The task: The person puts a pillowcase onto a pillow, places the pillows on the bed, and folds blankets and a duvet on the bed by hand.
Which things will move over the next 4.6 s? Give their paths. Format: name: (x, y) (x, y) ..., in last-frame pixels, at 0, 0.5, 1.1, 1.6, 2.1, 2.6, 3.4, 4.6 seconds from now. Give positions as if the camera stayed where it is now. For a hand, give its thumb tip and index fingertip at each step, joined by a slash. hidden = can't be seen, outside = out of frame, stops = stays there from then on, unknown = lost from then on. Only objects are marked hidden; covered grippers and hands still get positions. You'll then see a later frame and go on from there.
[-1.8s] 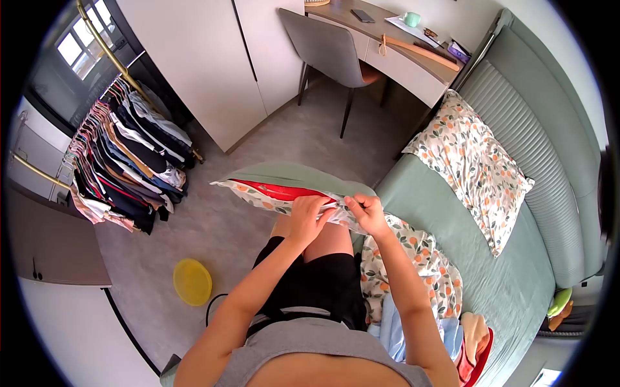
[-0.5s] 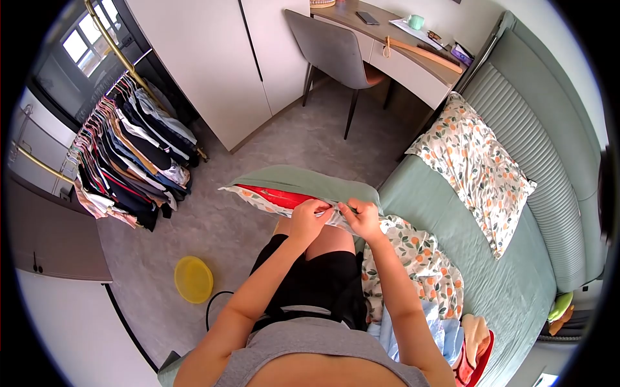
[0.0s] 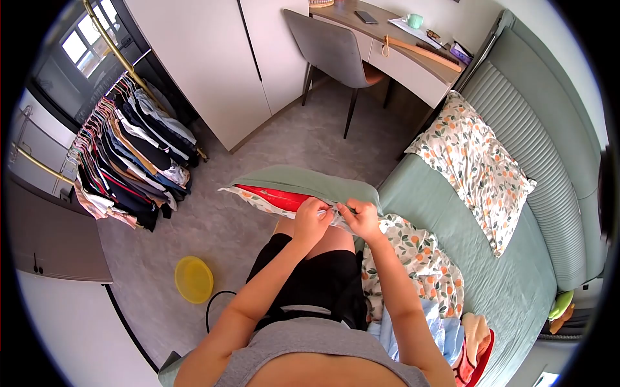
pillow in orange-print pillowcase: (302, 194) (305, 195) (303, 195) (309, 189) (329, 147) (357, 124) (413, 232) (441, 245)
left hand: (330, 210)/(326, 209) (298, 202)/(293, 202) (232, 181)/(228, 184) (297, 204)/(287, 180) (322, 114)/(310, 115) (395, 68)/(391, 63) (439, 187)/(442, 183) (433, 195)/(447, 186)
right hand: (340, 205)/(353, 213) (346, 208)/(357, 214) (356, 210)/(367, 216) (358, 189)/(368, 200) (343, 134)/(354, 107) (375, 107)/(376, 118) (401, 290)/(398, 306) (399, 257)/(395, 283)

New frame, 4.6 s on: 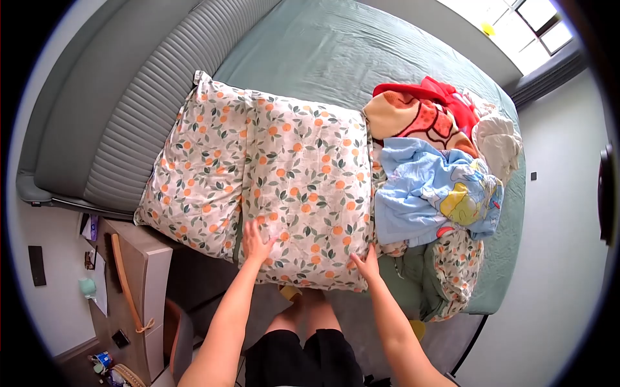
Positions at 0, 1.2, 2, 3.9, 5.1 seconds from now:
pillow in orange-print pillowcase: (307, 192) (276, 57) (273, 52) stops
light blue cartoon blanket: (436, 192) (436, 192) (436, 192) (352, 206) (346, 243)
left hand: (276, 239)/(255, 222) (214, 11)/(206, 18) (234, 96)/(231, 90) (250, 236)/(242, 216) (323, 248)/(317, 247)
right hand: (351, 257)/(370, 243) (314, 39)/(321, 44) (264, 109)/(272, 100) (405, 248)/(407, 234) (350, 330)/(348, 325)

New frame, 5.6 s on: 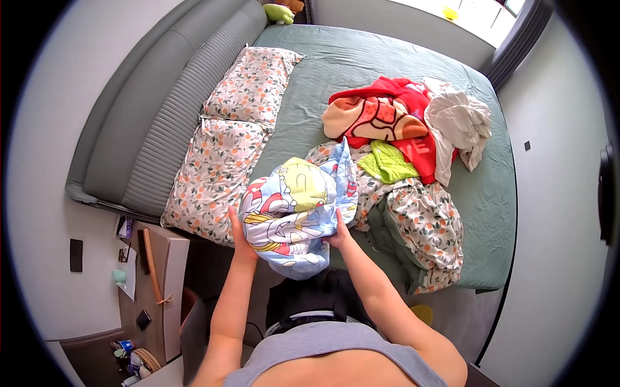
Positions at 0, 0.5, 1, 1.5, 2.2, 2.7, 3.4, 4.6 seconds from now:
light blue cartoon blanket: (298, 213) (317, 221) (393, 98) (348, 185) (368, 165) (372, 167) (398, 156) (361, 208)
left hand: (237, 207)/(263, 197) (269, 230)/(275, 227) (277, 96)/(279, 84) (278, 202)/(278, 195) (364, 216)/(367, 210) (373, 146)/(368, 140) (346, 148)/(345, 149) (319, 167)/(316, 165)
right hand: (337, 209)/(324, 216) (368, 256)/(362, 251) (499, 181)/(506, 164) (390, 253)/(392, 249) (411, 222)/(415, 210) (400, 211)/(397, 210) (461, 206)/(453, 199) (435, 248)/(413, 226)

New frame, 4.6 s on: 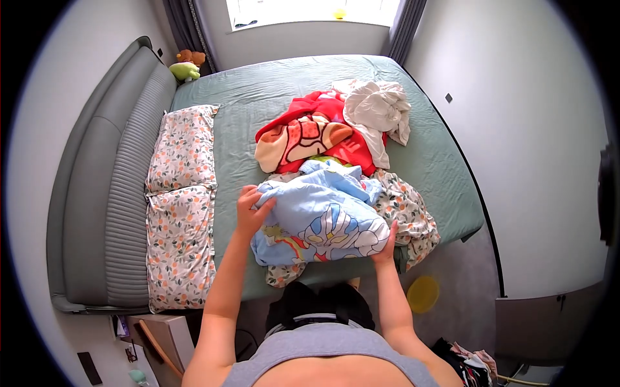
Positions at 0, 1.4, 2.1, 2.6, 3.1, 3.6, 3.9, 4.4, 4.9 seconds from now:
light blue cartoon blanket: (322, 218) (405, 217) (392, 230) (392, 236) (349, 202) (348, 165) (341, 204) (359, 168) (349, 222)
left hand: (273, 199)/(269, 199) (307, 235)/(311, 215) (313, 240)/(312, 231) (321, 242)/(319, 242) (263, 177)/(261, 175) (269, 229)/(265, 221) (312, 276)/(312, 273) (289, 230)/(290, 225) (327, 287)/(329, 286)
right hand: (400, 221)/(373, 213) (465, 180)/(458, 174) (453, 174)/(441, 176) (447, 189)/(439, 191) (409, 145)/(405, 146) (420, 158)/(414, 158) (405, 227)/(404, 229) (440, 160)/(432, 158) (416, 239)/(413, 240)

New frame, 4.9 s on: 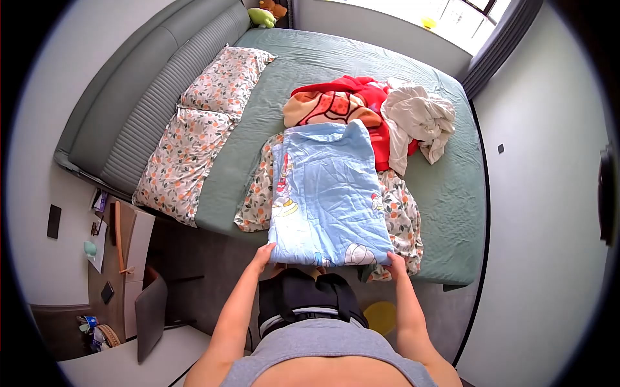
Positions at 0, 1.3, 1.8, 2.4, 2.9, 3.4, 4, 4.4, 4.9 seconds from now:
light blue cartoon blanket: (327, 196) (320, 194) (325, 198) (320, 183) (320, 172) (315, 158) (314, 165) (323, 172) (324, 181)
left hand: (274, 244)/(278, 246) (262, 211)/(259, 204) (271, 249)/(270, 244) (277, 178)/(275, 176) (280, 148)/(281, 149) (279, 147)/(281, 147) (276, 147)/(277, 148) (284, 140)/(282, 142) (281, 181)/(284, 186)
right hand: (387, 251)/(385, 251) (383, 221)/(383, 225) (390, 256)/(388, 261) (358, 176)/(372, 170) (373, 146)/(377, 148) (364, 133)/(364, 136) (359, 134)/(365, 135) (375, 135)/(378, 135) (368, 198)/(377, 199)

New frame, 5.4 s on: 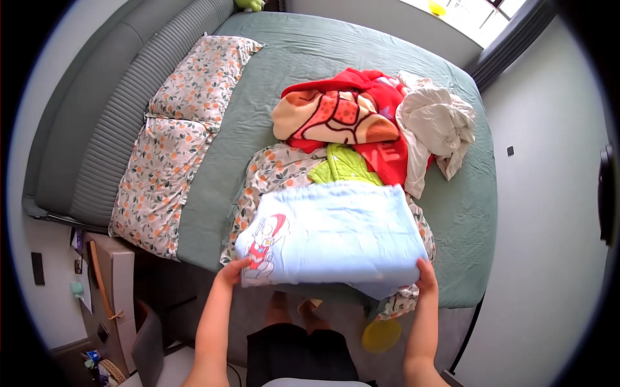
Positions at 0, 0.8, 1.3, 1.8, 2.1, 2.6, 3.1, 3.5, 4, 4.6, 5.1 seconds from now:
light blue cartoon blanket: (331, 236) (390, 212) (360, 244) (333, 251) (198, 224) (116, 187) (135, 183) (140, 185) stops
lime green blanket: (344, 167) (344, 167) (344, 167) (344, 167) (344, 167) (344, 167) (344, 167) (344, 167) (344, 167) (347, 192) (307, 216)
red and cream cartoon blanket: (344, 116) (344, 116) (344, 116) (344, 116) (344, 116) (344, 116) (344, 116) (344, 116) (344, 116) (344, 116) (349, 139)
left hand: (254, 257)/(265, 252) (282, 245)/(279, 240) (293, 253)/(285, 255) (281, 264)/(279, 248) (178, 258)/(173, 244) (118, 233)/(107, 230) (145, 222)/(140, 212) (152, 219)/(144, 207) (269, 229)/(269, 214) (313, 189)/(316, 193) (286, 222)/(291, 212)
right hand: (413, 257)/(405, 249) (471, 261)/(466, 260) (411, 277)/(416, 275) (377, 267)/(380, 254) (234, 220)/(234, 206) (141, 154)/(140, 136) (154, 203)/(152, 194) (247, 234)/(250, 225) (343, 201)/(360, 199) (335, 224)/(330, 217) (370, 219)/(367, 217)

